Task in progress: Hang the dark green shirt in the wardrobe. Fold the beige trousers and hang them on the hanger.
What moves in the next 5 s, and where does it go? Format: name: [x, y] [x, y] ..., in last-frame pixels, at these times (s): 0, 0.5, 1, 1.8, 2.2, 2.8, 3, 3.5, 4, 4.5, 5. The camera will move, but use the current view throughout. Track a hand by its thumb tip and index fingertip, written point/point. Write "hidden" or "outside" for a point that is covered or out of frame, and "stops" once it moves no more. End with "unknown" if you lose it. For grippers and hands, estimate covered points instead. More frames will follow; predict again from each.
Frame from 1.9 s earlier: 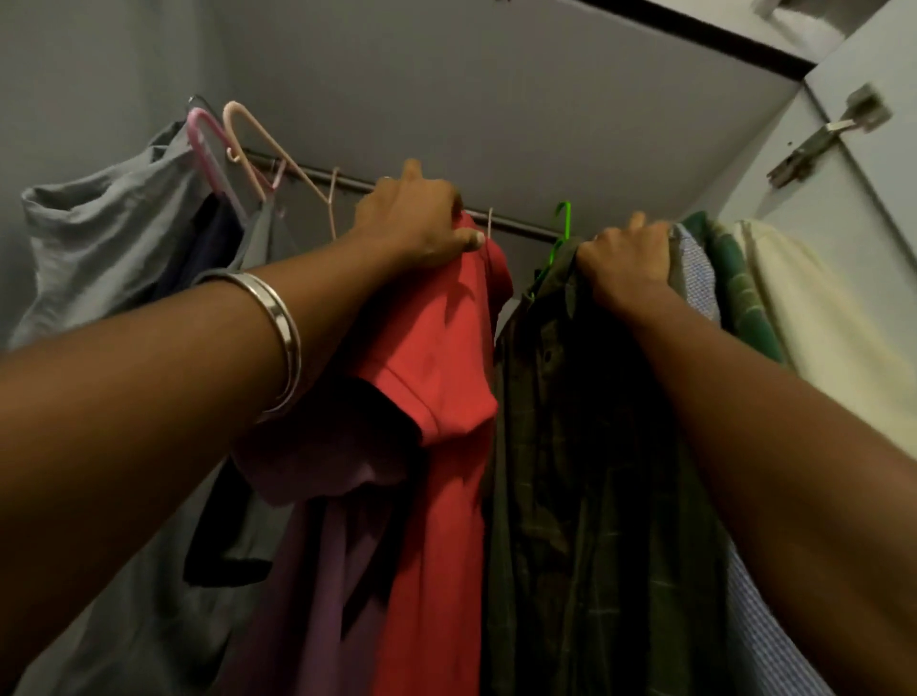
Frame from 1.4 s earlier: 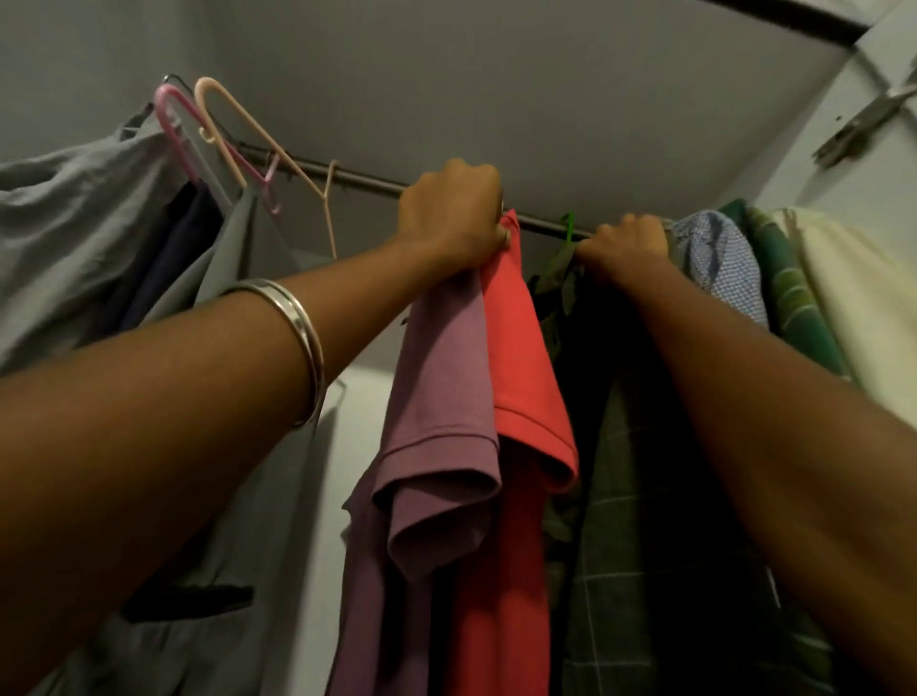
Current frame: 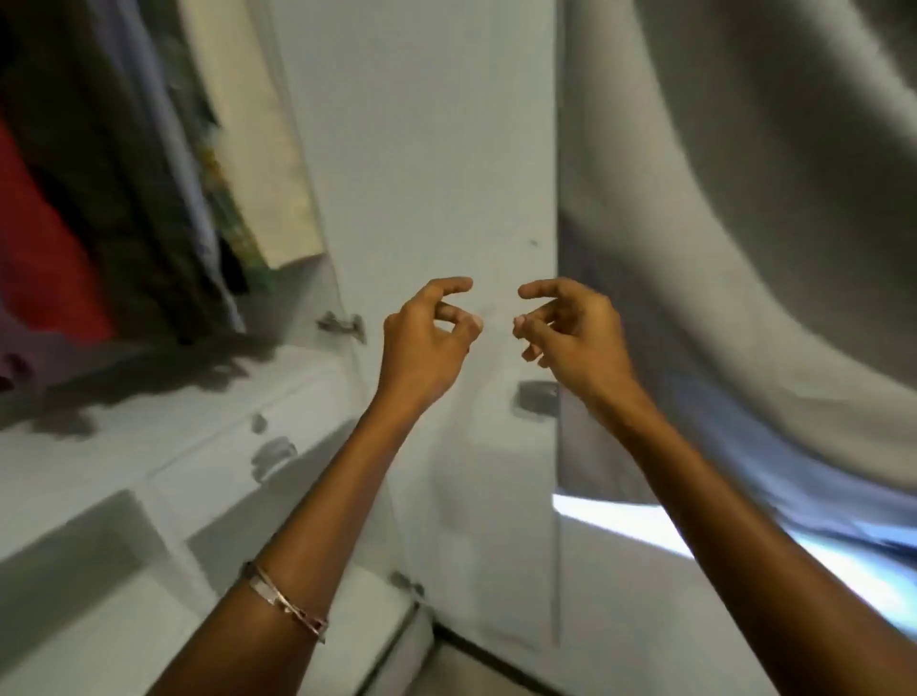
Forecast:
left hand: [475, 317]/[471, 284] outside unknown
right hand: [521, 322]/[520, 300] outside unknown

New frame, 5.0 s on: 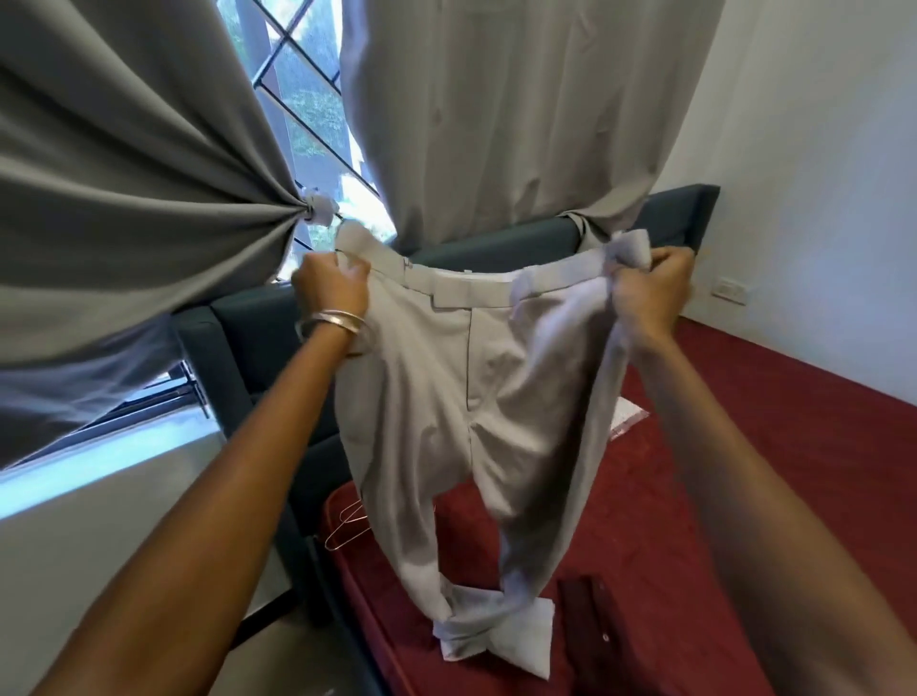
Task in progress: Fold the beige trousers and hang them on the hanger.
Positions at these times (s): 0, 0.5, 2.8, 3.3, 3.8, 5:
beige trousers: [473, 431] [479, 421] [333, 342] [353, 345] [412, 326] [520, 389]
left hand: [367, 262]/[360, 282] [467, 261]/[476, 233] [350, 84]/outside unknown
right hand: [612, 258]/[639, 262] [499, 229]/[513, 223] [390, 422]/[378, 420] [426, 408]/[418, 404] [515, 361]/[517, 369] [670, 438]/[674, 424]

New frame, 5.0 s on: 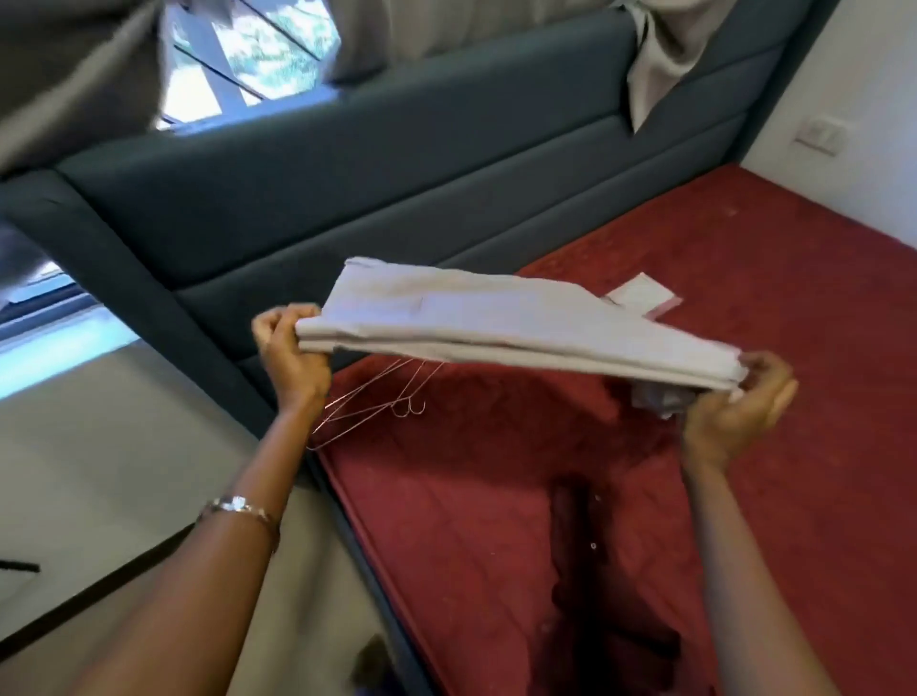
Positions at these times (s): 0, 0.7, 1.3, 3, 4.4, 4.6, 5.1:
beige trousers: [516, 323] [509, 457] [508, 462] [541, 470] [556, 464] [564, 469] [571, 480]
left hand: [319, 336]/[319, 317] [375, 497]/[343, 505] [369, 476]/[345, 458] [523, 494]/[528, 459] [565, 548]/[574, 518] [567, 567]/[591, 523] [580, 549]/[627, 525]
right hand: [729, 386]/[739, 367] [530, 517]/[532, 528] [581, 525]/[588, 534] [736, 519]/[753, 528] [672, 474]/[680, 467] [760, 486]/[752, 483] [770, 532]/[785, 520]

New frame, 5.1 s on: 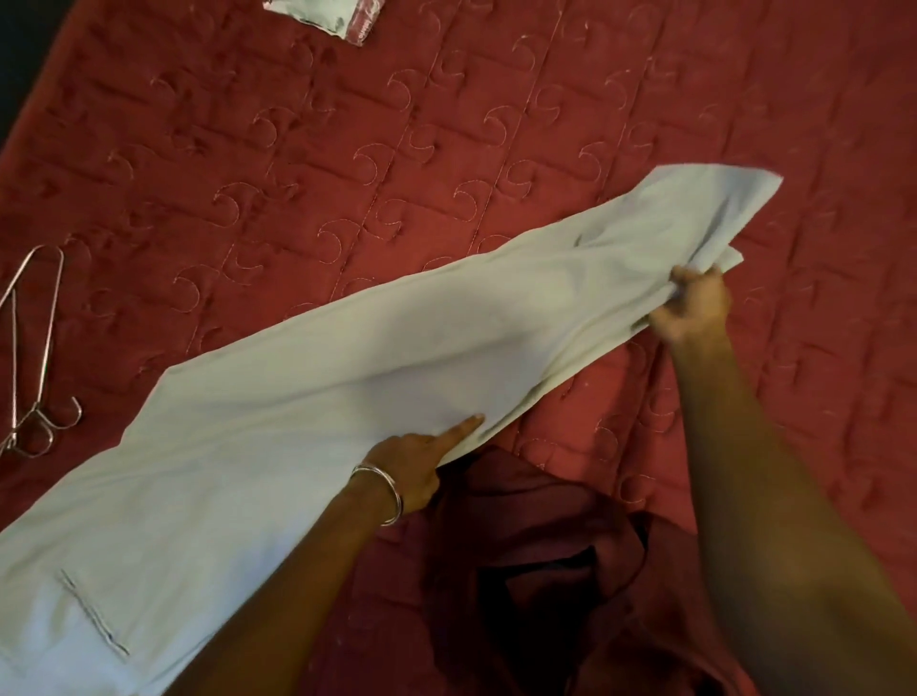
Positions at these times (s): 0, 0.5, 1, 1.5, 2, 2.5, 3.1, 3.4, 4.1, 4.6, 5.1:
beige trousers: [365, 395] [369, 393] [366, 397] [292, 428] [201, 472] [201, 472] [224, 507] [166, 589] [255, 504] [205, 539] [207, 530]
metal wire hanger: [26, 352] [26, 352] [26, 352] [26, 352] [55, 372] outside outside outside [107, 584] [141, 579] [163, 542]
left hand: [434, 464]/[477, 403] [415, 364]/[419, 336] [352, 333]/[318, 278] [64, 591]/[51, 574] outside outside outside outside outside outside/[141, 683] [56, 605]/[74, 611]
right hand: [659, 286]/[674, 258] [662, 312]/[695, 304] [488, 350]/[500, 312] [332, 459]/[327, 443] [101, 450]/[114, 442] [82, 438]/[94, 435] [161, 686]/[89, 666] [84, 652]/[64, 620] [178, 652]/[169, 627] outside/[64, 656] [87, 620]/[79, 594]

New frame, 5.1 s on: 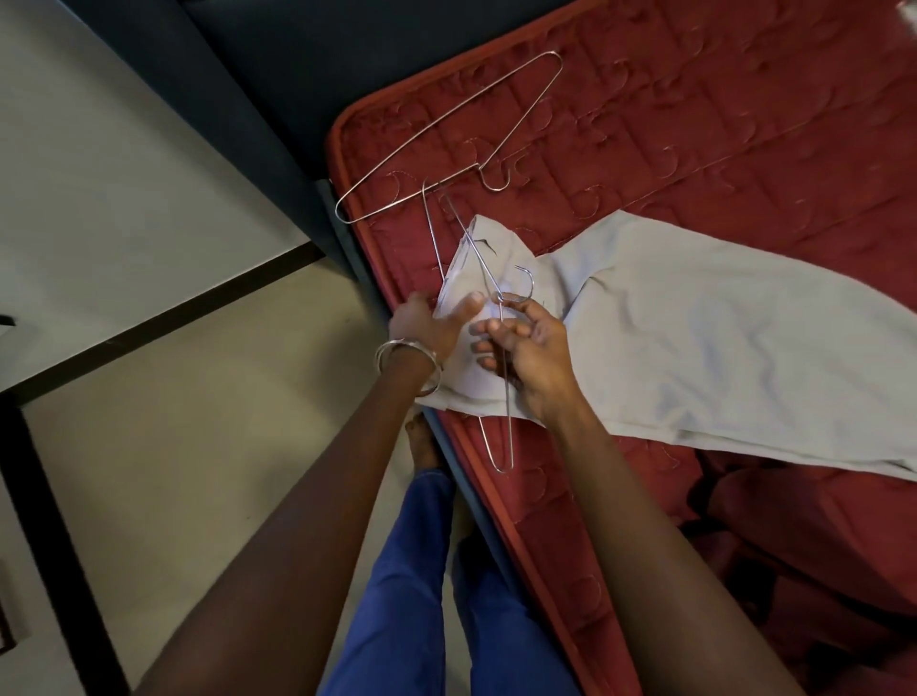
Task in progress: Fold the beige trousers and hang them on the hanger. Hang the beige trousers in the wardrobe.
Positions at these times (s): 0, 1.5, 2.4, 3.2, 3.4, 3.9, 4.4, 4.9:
beige trousers: [673, 337] [645, 331] [819, 348] hidden hidden hidden hidden hidden
metal wire hanger: [480, 316] [747, 329] outside hidden hidden hidden hidden hidden
left hand: [478, 293]/[436, 308] [581, 409]/[593, 336] [709, 221]/[692, 173] unknown
right hand: [489, 321]/[491, 300] [793, 285]/[772, 275] unknown

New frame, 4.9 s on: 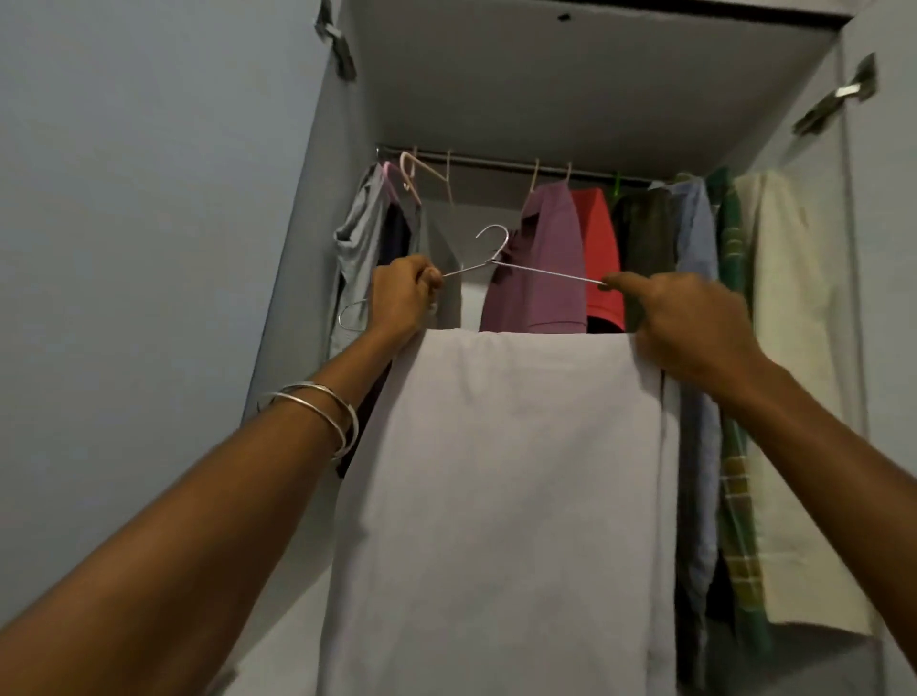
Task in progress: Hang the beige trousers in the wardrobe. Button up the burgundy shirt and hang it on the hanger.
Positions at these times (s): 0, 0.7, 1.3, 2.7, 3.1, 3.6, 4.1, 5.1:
beige trousers: [502, 509] [506, 371] [459, 316] [430, 440] hidden hidden hidden hidden
metal wire hanger: [502, 294] [499, 212] [465, 192] hidden hidden hidden hidden hidden
left hand: [426, 271]/[437, 286] [429, 262]/[422, 227] [422, 171]/[412, 146] [659, 685]/[683, 655] unknown
right hand: [636, 299]/[601, 260] [548, 160]/[553, 150] [487, 163]/[493, 162] outside unknown

